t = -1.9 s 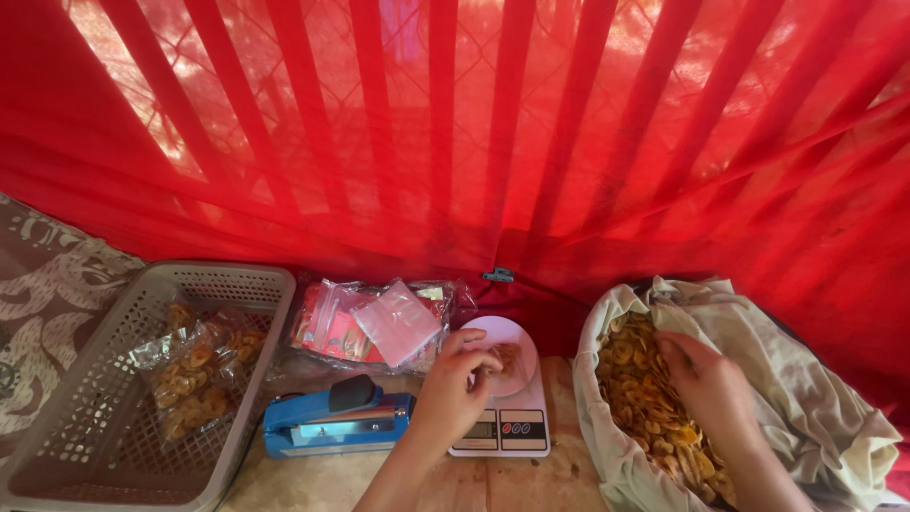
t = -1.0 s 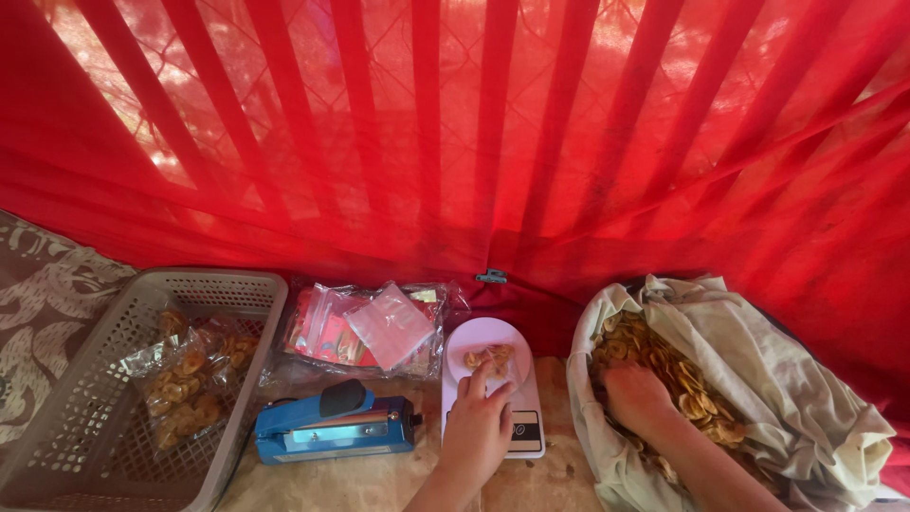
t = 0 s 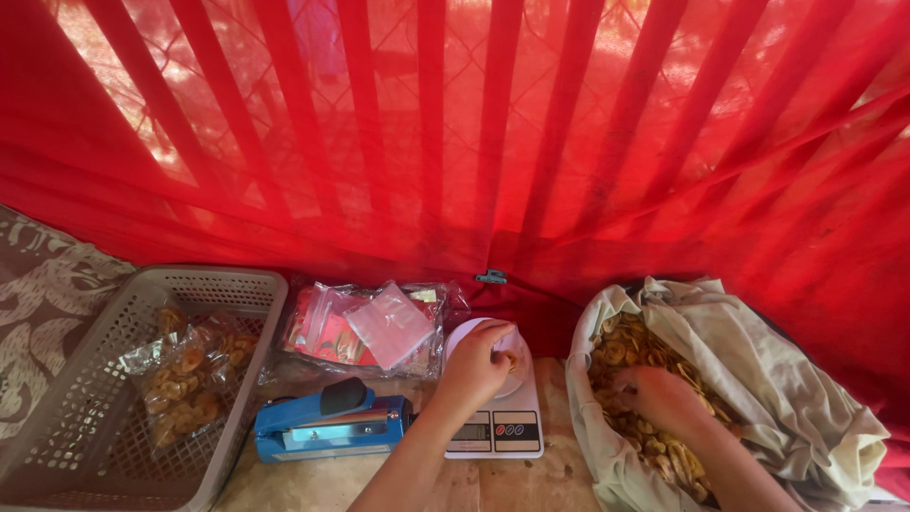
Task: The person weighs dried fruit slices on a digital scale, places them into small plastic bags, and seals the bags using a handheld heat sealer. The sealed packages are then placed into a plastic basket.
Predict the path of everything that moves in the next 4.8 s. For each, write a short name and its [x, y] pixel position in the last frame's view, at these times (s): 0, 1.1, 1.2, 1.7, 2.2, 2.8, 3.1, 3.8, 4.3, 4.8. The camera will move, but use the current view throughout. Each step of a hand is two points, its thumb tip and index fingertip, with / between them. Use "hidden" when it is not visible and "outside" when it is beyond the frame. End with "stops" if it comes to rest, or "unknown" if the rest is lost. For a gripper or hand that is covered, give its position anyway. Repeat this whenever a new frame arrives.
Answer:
small clear bag of dried fruit slices: [508, 357] [509, 352] [513, 352] [509, 354] [508, 356] [494, 351] [494, 365] [484, 369] stops
left hand: [502, 354]/[512, 325] [506, 349]/[512, 321] [504, 350]/[513, 321] [500, 349]/[510, 321] [502, 354]/[512, 326] [485, 351]/[496, 324] [481, 392]/[500, 382] [471, 398]/[491, 383] [482, 403]/[500, 389] [471, 399]/[489, 383]
right hand: [621, 399]/[617, 390] [607, 420]/[603, 408] [605, 417]/[602, 405] [616, 376]/[610, 370] [602, 354]/[596, 341] [522, 355]/[502, 340] [528, 386]/[514, 376] [631, 391]/[622, 378] [607, 407]/[606, 399] [582, 384]/[578, 381]

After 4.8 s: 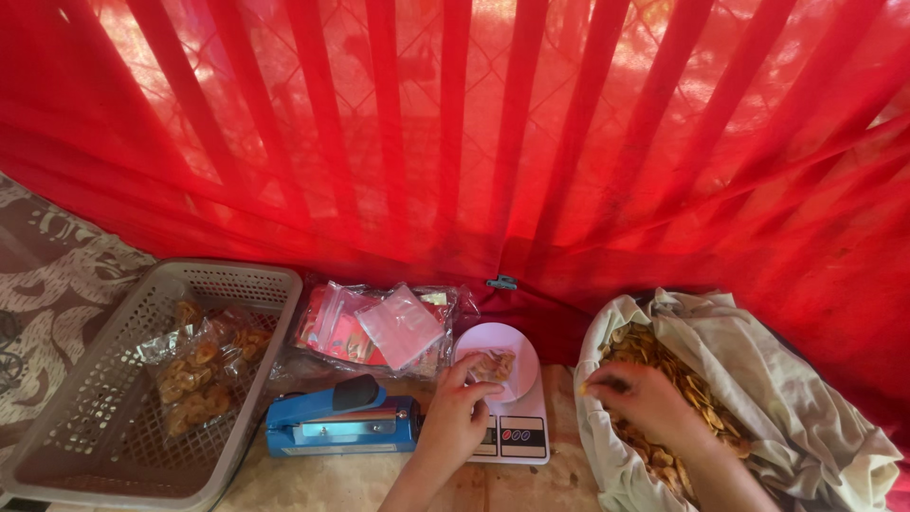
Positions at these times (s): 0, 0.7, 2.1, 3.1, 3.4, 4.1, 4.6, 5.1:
small clear bag of dried fruit slices: [492, 368] [489, 371] [489, 372] [512, 384] [529, 404] [529, 339] [501, 367] [491, 368]
left hand: [481, 405]/[499, 389] [464, 394]/[477, 384] [468, 401]/[482, 388] [481, 390]/[478, 380] [511, 407]/[505, 393] [498, 367]/[492, 344] [469, 354]/[478, 357] [454, 356]/[466, 354]
right hand: [592, 394]/[588, 391] [618, 379]/[612, 373] [604, 387]/[593, 365] [537, 375]/[547, 370] [551, 402]/[553, 384] [559, 324]/[543, 324] [529, 348]/[509, 351] [538, 375]/[524, 361]

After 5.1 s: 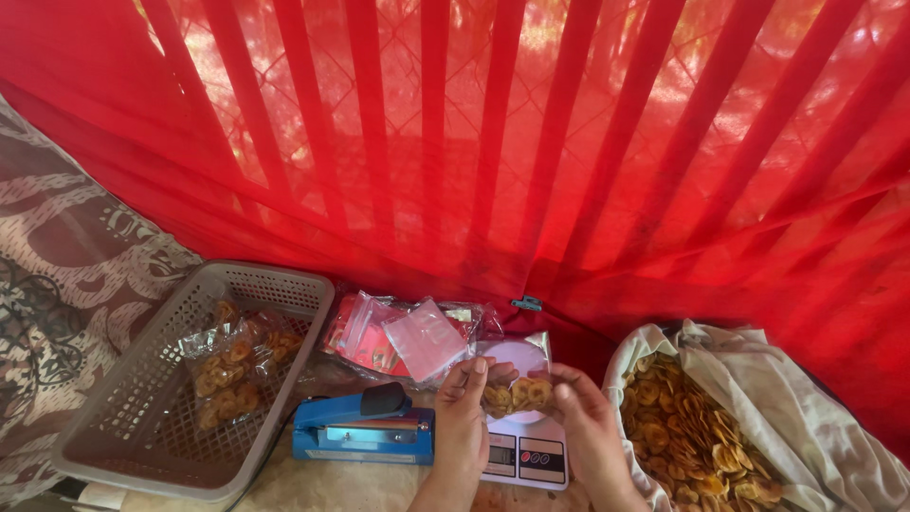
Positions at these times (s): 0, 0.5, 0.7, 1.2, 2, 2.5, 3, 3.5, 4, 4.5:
small clear bag of dried fruit slices: [516, 378] [519, 384] [525, 394] [549, 394] [494, 412] [354, 446] [356, 446] [358, 441] [366, 444] [365, 454]
left hand: [480, 364]/[492, 363] [483, 367]/[497, 365] [495, 375]/[508, 374] [508, 400]/[512, 384] [427, 429]/[441, 413] [348, 473]/[337, 452] [355, 458]/[348, 440] [373, 454]/[341, 442] [375, 450]/[343, 440] [379, 451]/[333, 441]
right hand: [563, 389]/[550, 375] [572, 391]/[554, 381] [555, 380]/[539, 375] [579, 367]/[564, 363] [503, 378]/[488, 383] [372, 437]/[348, 428] [383, 455]/[354, 453] [401, 458]/[373, 425] [394, 424]/[375, 390] [392, 435]/[379, 414]

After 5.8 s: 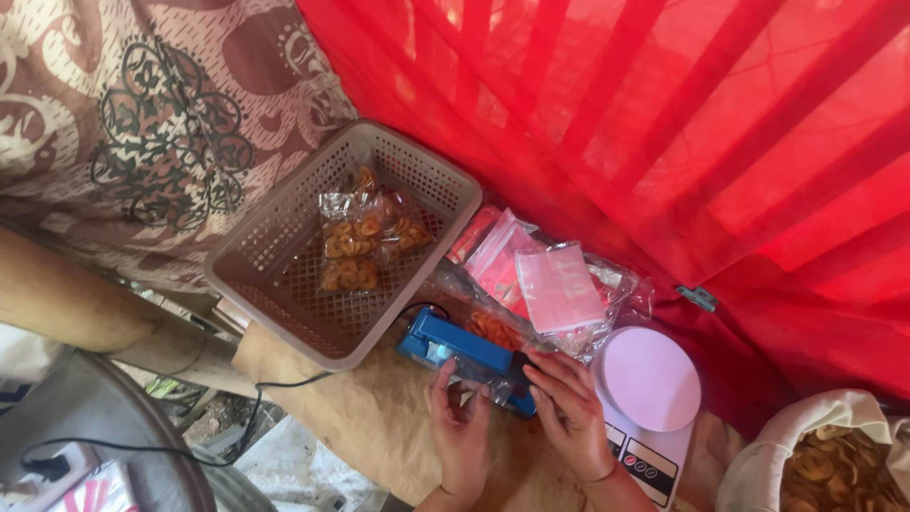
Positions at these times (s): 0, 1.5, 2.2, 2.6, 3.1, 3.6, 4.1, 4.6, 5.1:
small clear bag of dried fruit slices: [473, 385] [474, 385] [463, 392] [472, 407] [475, 401] [478, 404] [487, 393] [655, 453] [656, 446]
blue heat sealer: [469, 360] [463, 372] [460, 373] [464, 370] [464, 368] [461, 370] [470, 377] [481, 380] [481, 380]
left hand: [486, 392]/[454, 361] [488, 392]/[455, 364] [483, 396]/[441, 368] [459, 388]/[465, 387] [477, 384]/[485, 397] [479, 386]/[487, 402] [491, 383]/[507, 396] [706, 428]/[705, 449] [664, 444]/[670, 422]
right hand: [533, 389]/[528, 366] [513, 386]/[506, 357] [522, 409]/[515, 377] [524, 406]/[521, 379] [524, 403]/[521, 378] [525, 406]/[520, 380] [529, 401]/[530, 350] [664, 448]/[658, 446] [679, 456]/[656, 429]

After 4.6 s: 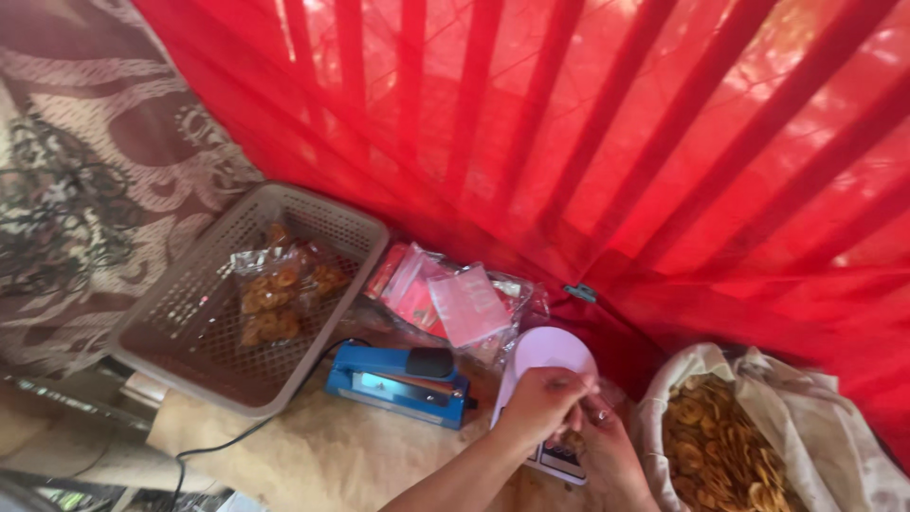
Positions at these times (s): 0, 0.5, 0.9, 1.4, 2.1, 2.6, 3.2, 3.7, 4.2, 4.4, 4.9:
small clear bag of dried fruit slices: [576, 420] [568, 412] [567, 405] [345, 242] [327, 264] stops
small empty clear plastic bag: hidden hidden hidden hidden [476, 311] [475, 307] [507, 355] [594, 371] [582, 414] [595, 410] [640, 384]
left hand: [586, 381]/[590, 399] [555, 401]/[560, 383] [555, 398]/[557, 386] [322, 246]/[328, 236] [528, 440]/[533, 427] [513, 414]/[521, 400] [509, 399]/[492, 361] [553, 381]/[561, 381] [580, 425]/[569, 423] [578, 403]/[567, 393] [621, 404]/[641, 387]
right hand: [575, 411]/[571, 411] [574, 410]/[557, 393] [572, 408]/[556, 394] [554, 392]/[539, 379] [505, 352]/[498, 325] [506, 353]/[498, 329] [522, 351]/[525, 344] [633, 370]/[628, 364] [588, 411]/[596, 401] [616, 419]/[622, 410] [733, 440]/[741, 431]

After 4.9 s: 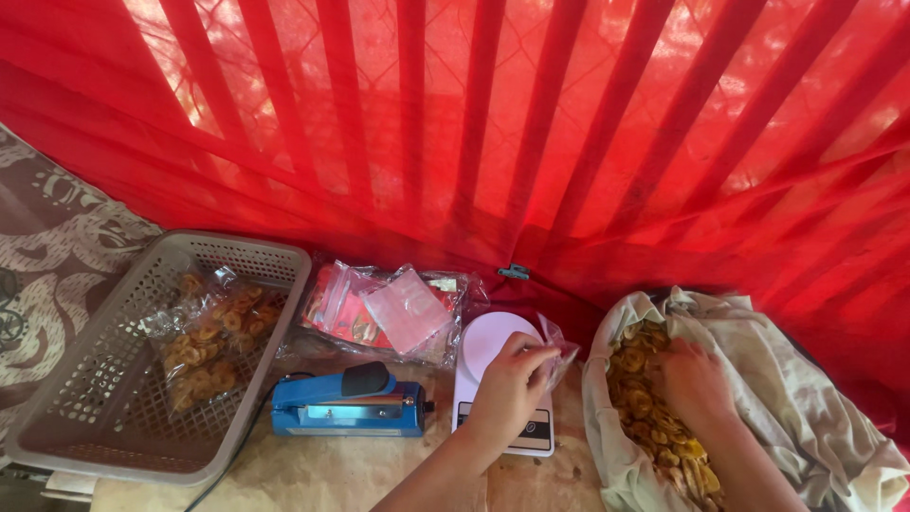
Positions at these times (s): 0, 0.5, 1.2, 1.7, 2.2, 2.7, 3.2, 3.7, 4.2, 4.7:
small empty clear plastic bag: [555, 351] [558, 358] [578, 380] [585, 384] [587, 384] [583, 380] [610, 384] [601, 387] [601, 390] [605, 379]
left hand: [544, 374]/[557, 353] [562, 371]/[569, 352] [568, 383]/[572, 350] [578, 390]/[580, 356] [578, 387]/[579, 354] [574, 384]/[577, 354] [601, 394]/[605, 373] [593, 393]/[596, 369] [593, 398]/[598, 377] [614, 387]/[608, 372]
right hand: [650, 373]/[656, 363] [647, 354]/[637, 353] [634, 355]/[625, 346] [676, 373]/[676, 366] [630, 365]/[632, 357] [648, 377]/[651, 363] [642, 379]/[627, 365] [652, 383]/[638, 367] [660, 384]/[643, 370] [642, 376]/[625, 360]

